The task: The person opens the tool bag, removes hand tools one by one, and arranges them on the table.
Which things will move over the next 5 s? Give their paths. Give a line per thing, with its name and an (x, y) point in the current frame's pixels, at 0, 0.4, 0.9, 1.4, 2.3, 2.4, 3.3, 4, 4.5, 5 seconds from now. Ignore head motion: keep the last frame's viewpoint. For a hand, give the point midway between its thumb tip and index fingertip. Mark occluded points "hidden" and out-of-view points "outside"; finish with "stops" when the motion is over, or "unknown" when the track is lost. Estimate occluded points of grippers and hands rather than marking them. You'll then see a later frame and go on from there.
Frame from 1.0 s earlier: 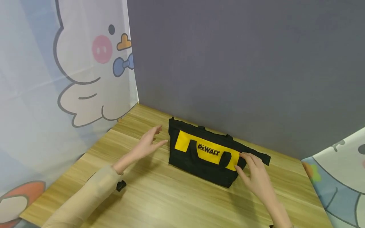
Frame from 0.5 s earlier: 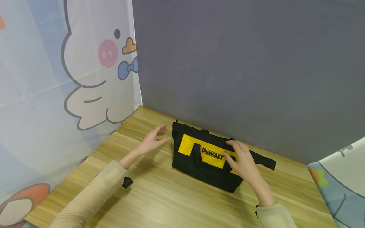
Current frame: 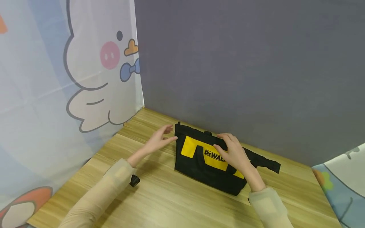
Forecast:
right hand: (216, 143) (202, 136) (186, 128) (176, 125) (179, 125) (179, 125) (182, 125) (183, 125) (184, 125) (190, 126)

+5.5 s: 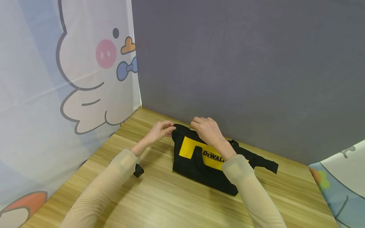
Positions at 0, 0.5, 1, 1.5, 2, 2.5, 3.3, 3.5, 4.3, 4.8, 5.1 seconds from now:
right hand: (193, 128) (191, 129) (191, 130) (194, 131) (199, 133) (203, 134) (204, 135) (205, 135) (207, 135) (209, 136) (210, 136)

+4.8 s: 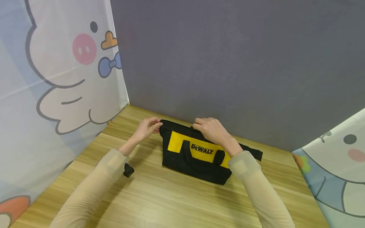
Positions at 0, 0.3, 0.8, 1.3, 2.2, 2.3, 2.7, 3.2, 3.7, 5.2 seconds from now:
right hand: (196, 129) (197, 129) (201, 130) (220, 134) (229, 138) (232, 139) (238, 139) (244, 141) (245, 141) (265, 150)

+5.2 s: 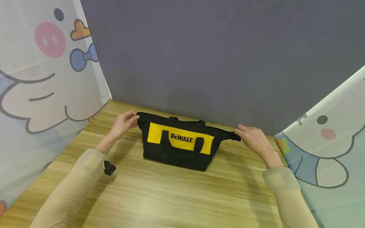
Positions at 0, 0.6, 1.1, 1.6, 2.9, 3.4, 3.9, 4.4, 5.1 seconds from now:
left hand: (135, 118) (135, 117) (134, 115) (137, 110) (150, 114) (153, 117) (157, 117) (157, 122) (158, 129)
right hand: (245, 136) (245, 140) (244, 140) (220, 132) (191, 131) (188, 136) (187, 139) (185, 141) (183, 141)

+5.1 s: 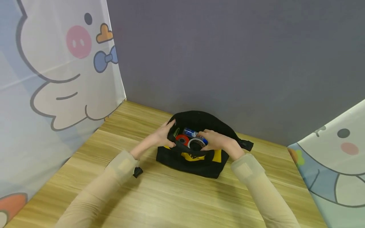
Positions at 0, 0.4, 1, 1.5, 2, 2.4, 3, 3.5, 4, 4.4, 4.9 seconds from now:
white tape roll: (196, 145) (196, 145) (196, 145) (193, 145) (194, 145) (194, 145) (193, 141) (192, 135) (195, 134) (201, 134) (213, 137)
right hand: (198, 146) (191, 143) (190, 148) (191, 146) (191, 148) (191, 149) (188, 142) (189, 135) (192, 133) (197, 133) (207, 137)

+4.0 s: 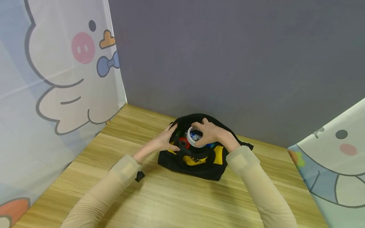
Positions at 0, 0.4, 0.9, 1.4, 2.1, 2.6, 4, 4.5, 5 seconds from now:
white tape roll: (196, 136) (202, 136) (213, 139) (227, 141) (250, 148) (265, 154) (258, 174) (253, 177) (252, 180)
right hand: (193, 136) (198, 135) (208, 139) (220, 141) (246, 146) (262, 154) (257, 175) (251, 178) (249, 181)

